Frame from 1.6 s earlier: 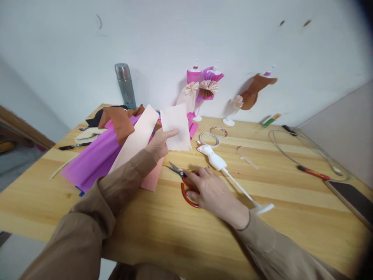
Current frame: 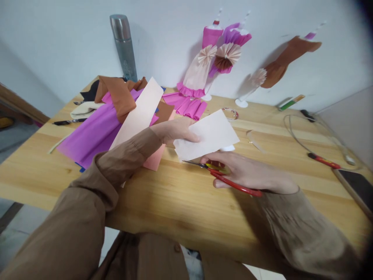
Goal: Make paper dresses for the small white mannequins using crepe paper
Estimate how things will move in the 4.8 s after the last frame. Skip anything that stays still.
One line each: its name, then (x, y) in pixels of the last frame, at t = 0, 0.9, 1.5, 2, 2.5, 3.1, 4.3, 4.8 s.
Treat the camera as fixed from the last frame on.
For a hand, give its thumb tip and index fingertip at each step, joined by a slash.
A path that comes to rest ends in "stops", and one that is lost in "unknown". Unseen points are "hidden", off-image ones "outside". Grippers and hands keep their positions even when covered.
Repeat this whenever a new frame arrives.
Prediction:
pale pink crepe paper piece: (207, 136) (208, 140) (207, 140) (209, 122) (197, 110) (201, 120) (202, 78) (207, 163)
scissors with red and yellow handles: (212, 170) (207, 171) (205, 172) (200, 176) stops
small white mannequin on a stand: (228, 149) (228, 149) (228, 149) (228, 149) (228, 149) (228, 149) (228, 103) (228, 113)
left hand: (203, 145)/(204, 140) (204, 148)/(207, 145) (203, 148)/(206, 146) (209, 131)/(208, 127) (206, 111)/(202, 109) (205, 123)/(202, 118) (187, 94)/(185, 99) (193, 147)/(192, 159)
right hand: (209, 184)/(202, 168) (206, 185)/(199, 173) (207, 189)/(192, 170) (206, 183)/(196, 175) (203, 146)/(209, 153) (263, 134)/(260, 135) (202, 126)/(208, 133) (204, 136)/(204, 138)

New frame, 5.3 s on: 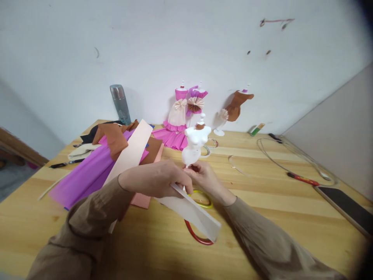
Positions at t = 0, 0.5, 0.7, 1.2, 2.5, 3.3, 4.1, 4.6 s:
pale pink crepe paper piece: (191, 212) (199, 202) (196, 194) (202, 178) (203, 169) (199, 162) (206, 165) (198, 162)
left hand: (180, 192)/(186, 201) (190, 189)/(179, 194) (191, 184)/(176, 181) (187, 178)/(170, 177) (192, 170)/(184, 171) (186, 152)/(177, 159) (182, 150)/(188, 146) (184, 153)/(184, 155)
right hand: (182, 170)/(187, 174) (220, 155)/(213, 162) (204, 187)/(203, 186) (236, 171)/(232, 160) (214, 169)/(218, 171) (210, 150)/(215, 156) (227, 151)/(223, 151) (211, 151)/(209, 148)

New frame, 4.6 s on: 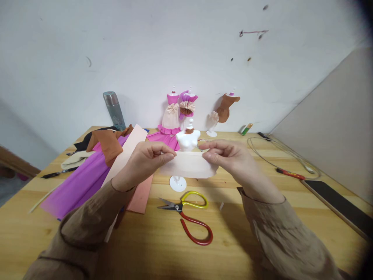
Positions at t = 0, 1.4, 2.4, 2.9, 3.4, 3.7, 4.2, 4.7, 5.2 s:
pale pink crepe paper piece: (189, 164) (197, 197) (196, 188) (194, 177) (195, 173) (190, 164) (189, 156) (185, 151) (186, 152)
left hand: (176, 156)/(176, 158) (205, 206)/(195, 204) (184, 176)/(187, 183) (183, 170)/(184, 176) (179, 161)/(179, 165) (176, 155)/(175, 159) (174, 147)/(173, 151) (171, 139)/(168, 145) (172, 138)/(169, 141)
right hand: (200, 153)/(199, 150) (196, 193)/(203, 202) (198, 180)/(195, 177) (205, 168)/(209, 176) (207, 159)/(213, 164) (204, 151)/(210, 155) (207, 141)/(214, 146) (200, 135)/(205, 139) (197, 136)/(204, 138)

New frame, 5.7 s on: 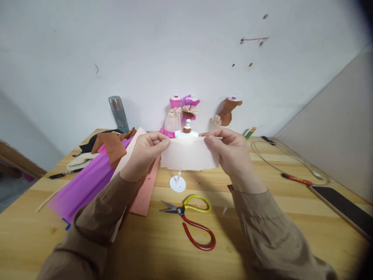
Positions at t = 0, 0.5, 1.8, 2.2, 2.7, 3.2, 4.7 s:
pale pink crepe paper piece: (189, 153) (189, 155) (185, 155) (185, 163) (188, 165) (186, 161) (185, 171)
small white mannequin on a stand: (185, 148) (185, 148) (185, 148) (186, 159) (188, 162) (185, 158) (184, 169)
left hand: (174, 141)/(169, 146) (173, 143)/(171, 148) (172, 141)/(170, 144) (174, 147)/(172, 148) (177, 149)/(176, 151) (178, 146)/(177, 147) (177, 152)/(185, 150)
right hand: (205, 137)/(207, 139) (205, 140)/(206, 144) (198, 143)/(202, 145) (199, 148)/(201, 149) (200, 146)/(199, 150) (198, 145)/(196, 145) (193, 154)/(193, 153)

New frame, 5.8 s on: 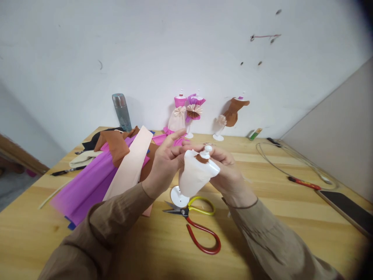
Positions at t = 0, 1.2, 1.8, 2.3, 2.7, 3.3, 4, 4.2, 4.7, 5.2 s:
pale pink crepe paper piece: (194, 176) (195, 178) (201, 160) (203, 160) (202, 158) (201, 158) (190, 147) (191, 148) (191, 146) (197, 147)
small white mannequin on a stand: (194, 174) (196, 176) (202, 161) (203, 161) (202, 158) (201, 158) (185, 149) (186, 155) stops
left hand: (196, 153)/(185, 131) (200, 158)/(198, 147) (203, 166)/(187, 168) (197, 166)/(189, 164) (197, 165)/(191, 159) (199, 165)/(195, 155) (191, 152)/(183, 136) (192, 153)/(188, 140) (194, 154)/(190, 141) (193, 155)/(187, 136)
right hand: (207, 161)/(202, 162) (199, 160)/(198, 159) (209, 151)/(207, 145) (208, 149)/(208, 143) (206, 147)/(205, 142) (198, 148)/(201, 141) (202, 148)/(203, 133) (196, 150)/(198, 137) (197, 148)/(198, 140) (203, 148)/(204, 140)

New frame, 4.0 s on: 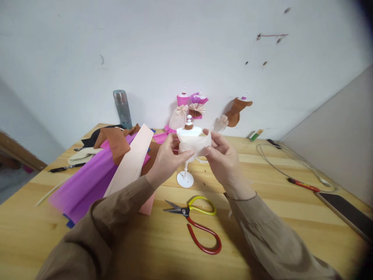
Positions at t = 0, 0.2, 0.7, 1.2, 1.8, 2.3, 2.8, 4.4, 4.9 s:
pale pink crepe paper piece: (194, 146) (195, 147) (195, 145) (201, 147) (198, 146) (201, 142) (200, 142) (193, 160) (197, 149)
small white mannequin on a stand: (188, 148) (190, 154) (192, 156) (190, 157) (187, 156) (186, 155) (186, 157) (176, 181) (182, 181)
left hand: (194, 151)/(186, 135) (196, 153)/(192, 139) (198, 154)/(194, 140) (197, 154)/(190, 135) (197, 154)/(192, 136) (195, 154)/(189, 138) (197, 153)/(191, 145) (174, 147)/(173, 149) (197, 153)/(200, 151)
right hand: (207, 147)/(207, 132) (201, 149)/(202, 136) (201, 148)/(202, 139) (208, 148)/(208, 139) (208, 147)/(206, 140) (213, 142)/(213, 138) (211, 141)/(211, 138) (201, 158)/(198, 155) (197, 159)/(194, 158)

